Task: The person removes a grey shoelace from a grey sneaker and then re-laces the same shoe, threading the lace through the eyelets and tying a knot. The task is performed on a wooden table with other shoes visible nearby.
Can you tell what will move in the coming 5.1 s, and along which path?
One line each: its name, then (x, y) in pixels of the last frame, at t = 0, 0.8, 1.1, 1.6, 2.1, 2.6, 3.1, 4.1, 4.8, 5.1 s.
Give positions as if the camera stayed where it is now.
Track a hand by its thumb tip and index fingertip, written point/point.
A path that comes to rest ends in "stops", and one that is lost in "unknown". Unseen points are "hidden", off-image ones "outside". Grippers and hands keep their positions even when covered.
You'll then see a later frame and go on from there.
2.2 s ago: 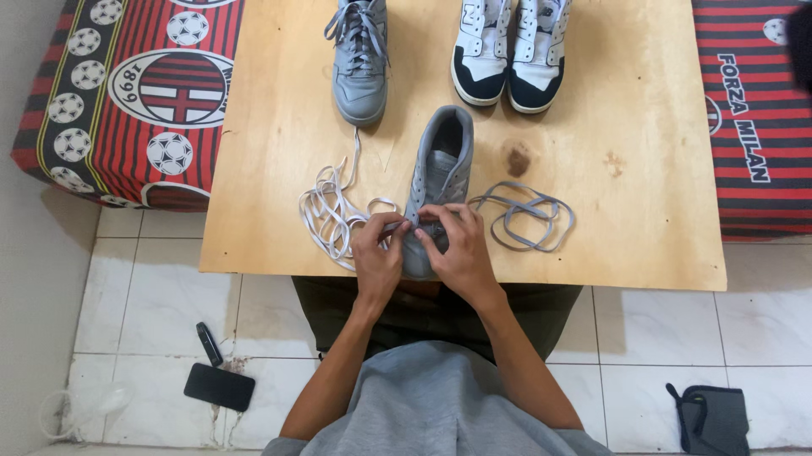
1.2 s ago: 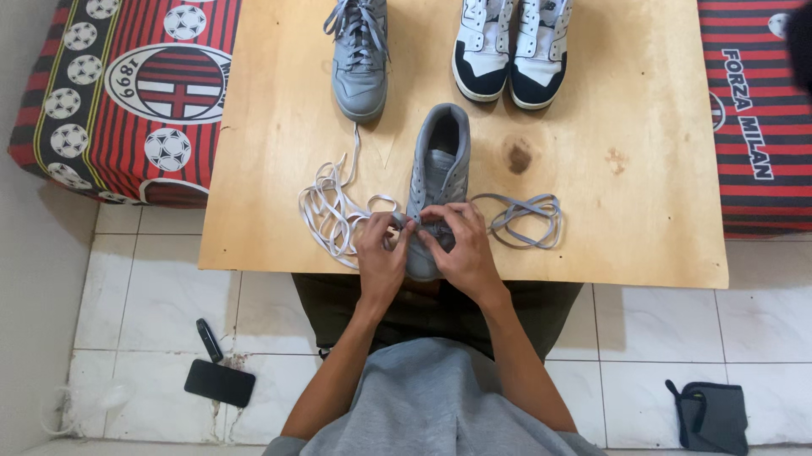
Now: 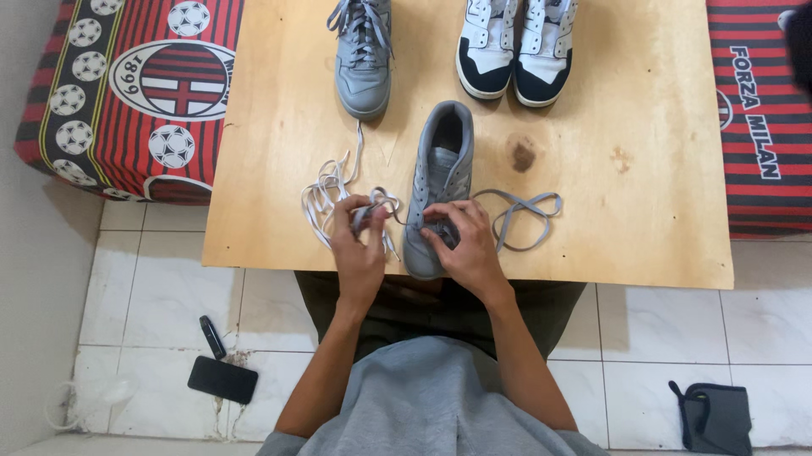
grey shoelace: (507, 213) (505, 210) (503, 211) (459, 228) (483, 209) (485, 176) (453, 172) (448, 233) (579, 84) (591, 95)
left hand: (382, 210)/(373, 203) (417, 225)/(399, 218) (410, 222)/(399, 220) (355, 200)/(352, 203) (441, 193)/(448, 176) (420, 139)/(406, 103) (417, 214)/(421, 202) (414, 204)/(417, 197) outside outside
right hand: (423, 233)/(426, 213) (420, 231)/(425, 212) (422, 231)/(425, 215) (477, 233)/(479, 226) (521, 198)/(516, 181) (481, 171)/(478, 164) (462, 164)/(456, 150) (466, 229)/(471, 228) (696, 0)/outside (611, 18)/outside

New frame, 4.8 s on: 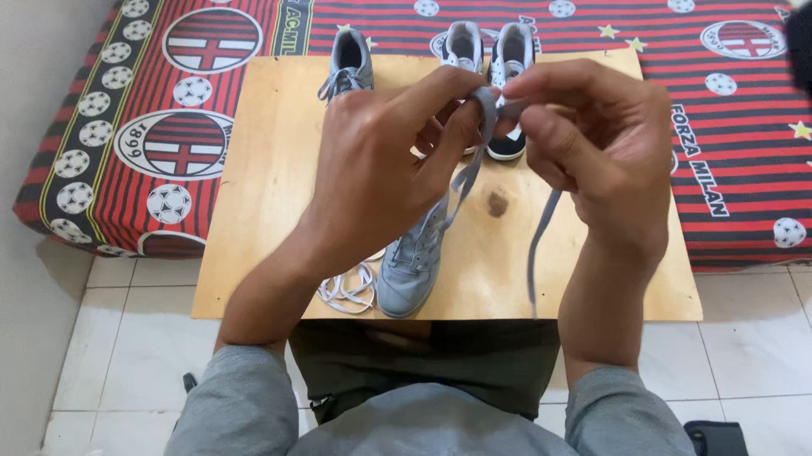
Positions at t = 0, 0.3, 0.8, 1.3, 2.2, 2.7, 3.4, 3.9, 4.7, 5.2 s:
grey shoelace: (478, 152) (492, 159) (456, 168) (411, 201) (413, 211) (426, 216) (419, 230) (419, 229) (391, 240) (396, 244)
left hand: (479, 107)/(483, 88) (488, 90)/(479, 89) (456, 213)/(458, 197) (363, 214)/(370, 227) (410, 214)/(410, 224) (427, 217)/(427, 221) (425, 232)/(416, 211) (415, 232)/(420, 227) (418, 239)/(418, 225) (416, 254)/(423, 250)
right hand: (532, 107)/(523, 84) (498, 116)/(504, 84) (484, 113)/(486, 113) (459, 185)/(464, 194) (441, 205)/(436, 209) (442, 207)/(437, 209) (433, 230)/(426, 226) (443, 215)/(441, 189) (426, 219)/(413, 217) (443, 196)/(423, 196)

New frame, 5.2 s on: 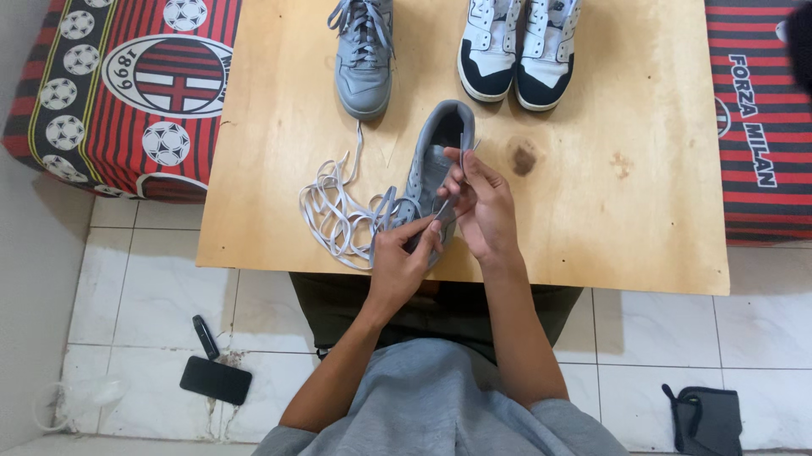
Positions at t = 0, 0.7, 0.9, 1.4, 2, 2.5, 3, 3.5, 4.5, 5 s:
grey sneaker: (434, 186) (434, 186) (434, 186) (434, 186) (434, 186) (450, 189) (481, 193) stops
grey shoelace: (412, 212) (450, 214) (445, 210) (392, 218) (380, 215) (439, 209) (441, 183) (447, 222) (451, 290) (432, 274)
left hand: (435, 223)/(442, 218) (405, 240)/(410, 241) (402, 220)/(402, 215) (470, 203)/(479, 208) (440, 165)/(443, 181) (425, 185)/(433, 194) (409, 115)/(421, 135) (455, 165)/(455, 169) (444, 299)/(429, 297) (418, 287)/(402, 286)
right hand: (471, 157)/(447, 155) (569, 116)/(552, 134) (538, 131)/(525, 151) (519, 141)/(504, 176) (465, 151)/(453, 134) (458, 177)/(475, 140) (468, 183)/(463, 205) (474, 186)/(467, 207) (449, 305)/(450, 307) (449, 278)/(449, 266)

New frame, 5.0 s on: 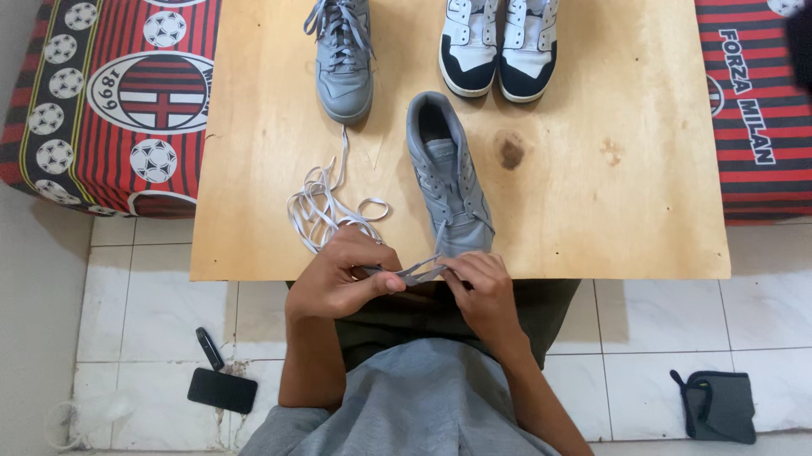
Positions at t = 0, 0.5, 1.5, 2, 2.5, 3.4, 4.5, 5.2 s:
grey sneaker: (452, 181) (452, 181) (452, 181) (452, 181) (452, 181) (452, 181) (431, 180) (436, 178)
grey shoelace: (422, 269) (431, 284) (443, 154) (382, 140) (425, 160) (433, 187) (411, 188) (366, 165)
left hand: (405, 285)/(391, 284) (416, 308)/(396, 301) (436, 137)/(424, 158) (239, 68)/(275, 97) (361, 84)/(373, 115) (445, 198)/(432, 190) (431, 197)/(420, 180) (359, 95)/(326, 113)
right hand: (442, 271)/(441, 259) (442, 300)/(442, 287) (452, 155)/(443, 186) (445, 178)/(451, 203) (457, 177)/(454, 192) (452, 174)/(445, 184) (420, 213)/(425, 198) (414, 189)/(403, 185)

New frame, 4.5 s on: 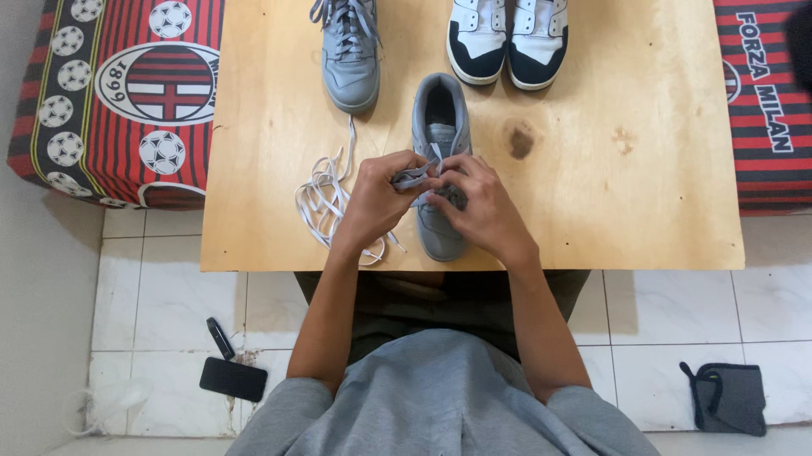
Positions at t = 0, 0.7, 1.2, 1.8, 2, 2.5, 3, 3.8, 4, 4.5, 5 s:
grey shoelace: (420, 177) (375, 153) (421, 143) (426, 174) (424, 175) (430, 157) (460, 139) (431, 154) (412, 140) (471, 177) (501, 185)
left hand: (440, 187)/(429, 168) (369, 78)/(335, 97) (425, 114)/(388, 110) (440, 194)/(435, 175) (439, 188)/(425, 172) (411, 145)/(399, 146) (400, 106)/(366, 87) (383, 156)/(392, 161) (330, 147)/(347, 155) (429, 199)/(417, 184) (450, 208)/(449, 201)
right hand: (428, 203)/(434, 187) (423, 178)/(412, 174) (456, 156)/(451, 173) (440, 159)/(441, 174) (436, 157)/(433, 168) (475, 154)/(465, 167) (481, 111)/(468, 85) (439, 206)/(449, 191) (468, 191)/(467, 181) (513, 157)/(514, 151) (544, 125)/(563, 82)

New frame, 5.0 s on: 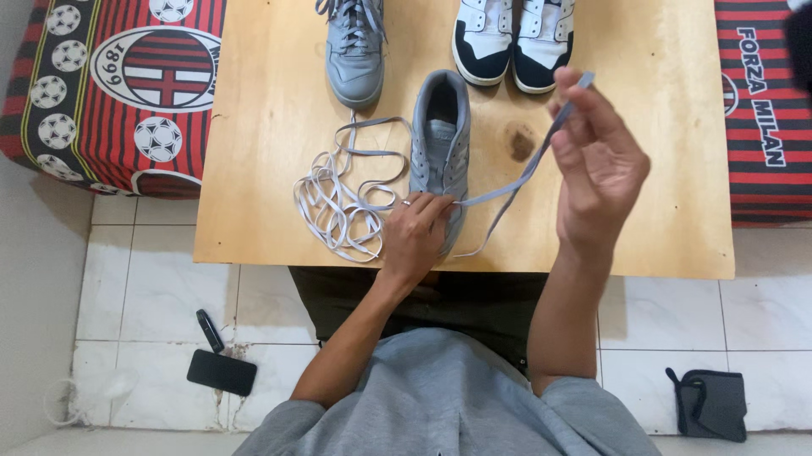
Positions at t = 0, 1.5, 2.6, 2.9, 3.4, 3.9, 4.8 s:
grey sneaker: (439, 162) (440, 175) stops
grey shoelace: (507, 189) (430, 175) (421, 171) (444, 196) (450, 203) (443, 208) (443, 217)
left hand: (452, 207)/(450, 199) (360, 121)/(373, 109) (254, 92)/(270, 84) (403, 143)/(415, 136) (441, 179)/(449, 162) (427, 208)/(408, 198) (428, 215)/(413, 217)
right hand: (555, 129)/(576, 87) (479, 214)/(472, 212) (558, 223)/(563, 240) (520, 173)/(515, 158) (453, 181)/(448, 177) (445, 201)/(446, 197) (434, 215)/(435, 206)

